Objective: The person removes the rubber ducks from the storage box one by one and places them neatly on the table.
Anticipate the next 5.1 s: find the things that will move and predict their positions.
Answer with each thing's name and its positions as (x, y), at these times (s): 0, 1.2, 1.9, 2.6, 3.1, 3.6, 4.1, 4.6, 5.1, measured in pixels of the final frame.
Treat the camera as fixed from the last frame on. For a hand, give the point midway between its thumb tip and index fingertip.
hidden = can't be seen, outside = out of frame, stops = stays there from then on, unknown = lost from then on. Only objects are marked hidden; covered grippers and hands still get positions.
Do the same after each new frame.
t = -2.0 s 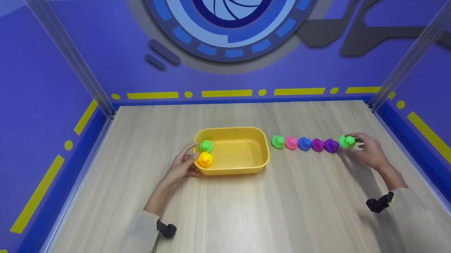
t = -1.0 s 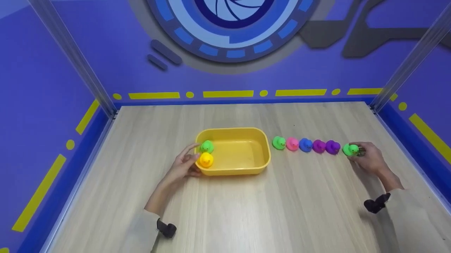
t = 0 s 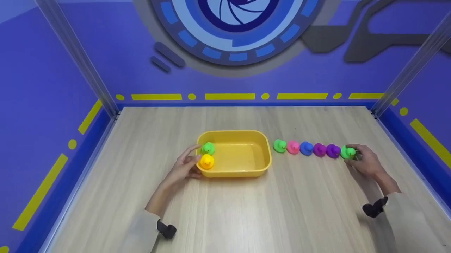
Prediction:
right hand: (348, 156) (339, 142) (315, 136) (296, 135) (285, 132) (273, 134) (257, 138) (243, 142) (228, 143)

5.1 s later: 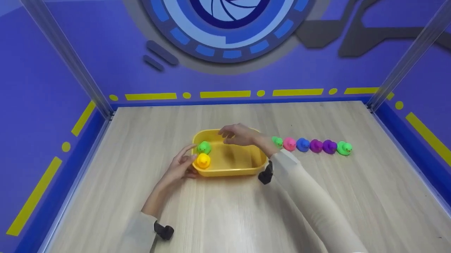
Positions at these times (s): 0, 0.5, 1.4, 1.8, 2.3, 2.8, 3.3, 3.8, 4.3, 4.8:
green rubber duck: (204, 148) (204, 148) (208, 148) (216, 150) (225, 154) (229, 155) (233, 152) (239, 149) (245, 144) (251, 143)
right hand: (224, 141) (211, 146) (208, 151) (217, 153) (227, 160) (231, 160) (235, 158) (241, 154) (246, 149) (251, 148)

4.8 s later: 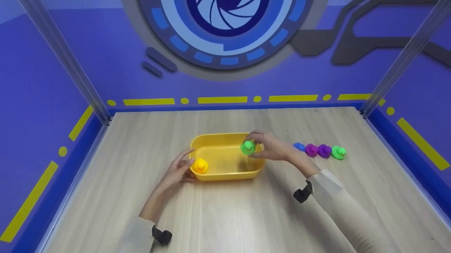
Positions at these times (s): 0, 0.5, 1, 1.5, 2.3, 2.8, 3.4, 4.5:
green rubber duck: (248, 148) (259, 144) (274, 142) (296, 136) (319, 138) (333, 142) (350, 146) (357, 155)
right hand: (249, 152) (259, 150) (276, 147) (295, 142) (318, 143) (333, 147) (350, 151) (358, 159)

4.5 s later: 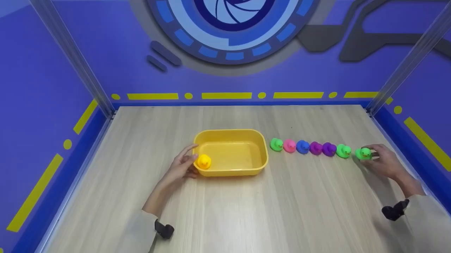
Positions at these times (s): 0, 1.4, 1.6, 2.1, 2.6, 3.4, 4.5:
right hand: (363, 158) (356, 155) (355, 156) (359, 155) (360, 150) (321, 138) (259, 133)

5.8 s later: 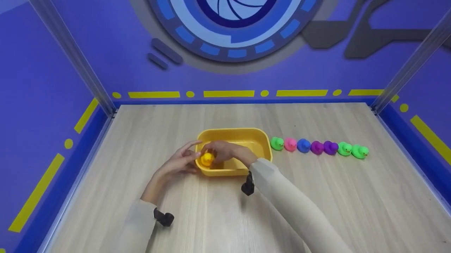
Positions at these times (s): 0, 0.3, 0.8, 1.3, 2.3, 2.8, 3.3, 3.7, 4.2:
yellow rubber duck: (207, 159) (208, 159) (215, 156) (216, 157) (237, 149) (245, 148) (257, 144) (274, 140) (293, 139)
right hand: (210, 161) (211, 161) (218, 159) (219, 160) (238, 153) (246, 152) (257, 149) (274, 146) (293, 145)

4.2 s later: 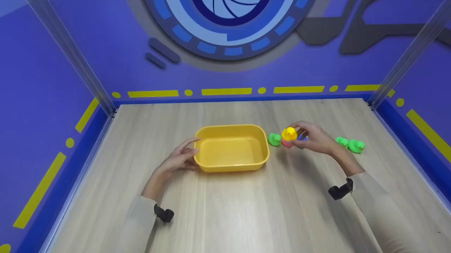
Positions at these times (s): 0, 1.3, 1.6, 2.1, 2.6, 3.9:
yellow rubber duck: (289, 134) (323, 137) (336, 136) (347, 137) (361, 141) (377, 150)
right hand: (289, 141) (323, 142) (336, 140) (348, 142) (360, 144) (376, 154)

